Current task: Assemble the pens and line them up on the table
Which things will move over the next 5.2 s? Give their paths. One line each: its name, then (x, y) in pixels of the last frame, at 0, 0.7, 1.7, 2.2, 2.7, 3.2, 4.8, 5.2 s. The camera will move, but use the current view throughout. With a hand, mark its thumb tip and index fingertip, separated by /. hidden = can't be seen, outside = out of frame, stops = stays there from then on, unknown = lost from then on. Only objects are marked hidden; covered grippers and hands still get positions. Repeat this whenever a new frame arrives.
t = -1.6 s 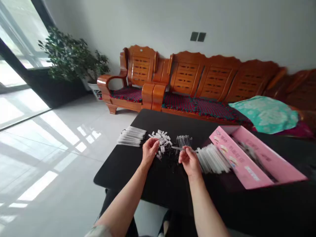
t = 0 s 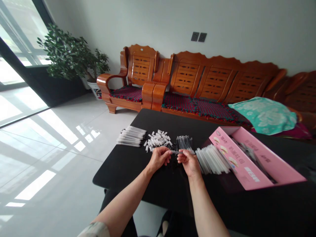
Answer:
translucent white pen: (178, 153) (161, 137) (129, 135) hidden hidden hidden hidden hidden
translucent white pen barrel: hidden hidden hidden hidden (196, 157) (196, 151) (196, 152) (188, 145)
thin pen refill: hidden hidden hidden hidden hidden hidden (175, 139) (158, 142)
left hand: (172, 151)/(171, 157) (153, 137)/(153, 136) (120, 131)/(122, 131) (135, 134)/(136, 132) (147, 140)/(150, 140) (151, 142)/(153, 142) (173, 140)/(175, 139) (157, 141)/(156, 140)

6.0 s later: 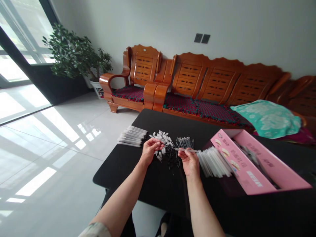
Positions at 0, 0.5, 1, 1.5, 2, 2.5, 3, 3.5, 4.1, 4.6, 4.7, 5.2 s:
thin pen refill: (165, 145) (168, 147) (169, 147) (173, 151) hidden hidden hidden hidden hidden hidden hidden hidden
small black pen tip: hidden hidden hidden hidden hidden (172, 156) (169, 148) (168, 149) (167, 148) (170, 150) stops
left hand: (160, 143)/(159, 142) (163, 145)/(162, 145) (164, 147)/(164, 146) (170, 154)/(170, 148) (167, 152)/(168, 151) (172, 158)/(173, 157) (168, 148)/(168, 146) (168, 148)/(168, 147) (167, 147)/(167, 147) (169, 149)/(168, 149) stops
right hand: (185, 151)/(187, 150) (185, 151)/(186, 149) (186, 151)/(187, 149) (184, 151)/(184, 147) (188, 151)/(187, 148) (186, 152)/(188, 148) (188, 150)/(186, 148) (187, 150)/(185, 148) (187, 150)/(184, 148) (184, 150)/(182, 147) stops

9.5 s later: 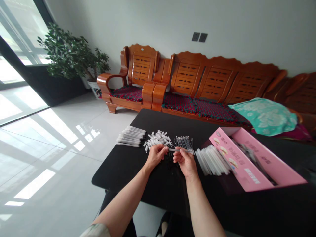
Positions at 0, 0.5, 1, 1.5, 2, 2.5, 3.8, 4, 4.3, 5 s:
translucent white pen barrel: (179, 150) (179, 150) (179, 150) (179, 150) (179, 151) (181, 157) (182, 150) stops
small white pen cap: hidden hidden hidden hidden hidden (157, 143) (163, 147) (165, 148) (167, 149) (168, 152)
left hand: (168, 147)/(166, 153) (168, 148)/(167, 152) (169, 149)/(168, 149) (169, 149)/(168, 151) (168, 148)/(167, 150) (158, 144)/(159, 143) (165, 147)/(165, 148) (165, 148)/(166, 148) (167, 150)/(168, 149) (168, 152)/(168, 151)

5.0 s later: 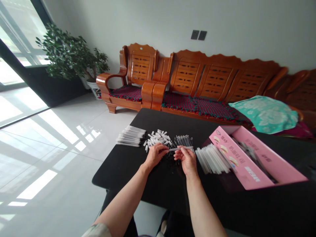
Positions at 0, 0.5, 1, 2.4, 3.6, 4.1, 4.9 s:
translucent white pen barrel: (180, 149) (180, 149) (180, 150) (181, 151) (130, 136) hidden hidden
left hand: (168, 151)/(169, 150) (169, 150)/(169, 149) (171, 152)/(171, 154) (173, 154)/(171, 158) (119, 134)/(121, 134) (119, 139)/(120, 135) (154, 144)/(156, 144)
right hand: (182, 148)/(179, 147) (182, 148)/(180, 147) (181, 148)/(180, 149) (182, 148)/(181, 150) (182, 148)/(179, 147) (183, 149)/(179, 147) (197, 150)/(197, 152)

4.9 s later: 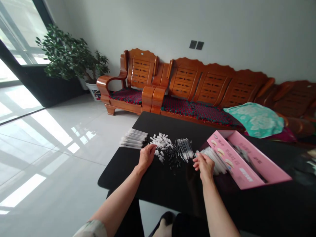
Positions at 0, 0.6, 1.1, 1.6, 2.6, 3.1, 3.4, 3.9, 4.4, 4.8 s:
translucent white pen barrel: hidden hidden hidden (201, 162) (174, 155) (170, 149) (165, 147) (163, 147) (163, 147) (170, 155)
left hand: (156, 147)/(157, 147) (156, 148)/(158, 149) (161, 141)/(162, 142) (162, 143)/(163, 143) (173, 150)/(173, 148) (171, 148)/(168, 149) (164, 142)/(162, 145) (162, 141)/(160, 143) (162, 141)/(160, 143) (170, 149)/(169, 150)
right hand: (197, 152)/(196, 154) (196, 153)/(196, 153) (196, 146)/(195, 146) (202, 153)/(200, 154) (175, 149)/(174, 151) (181, 147)/(179, 149) (184, 148)/(182, 149) (180, 152)/(180, 153) (180, 152)/(180, 154) (174, 151)/(173, 153)

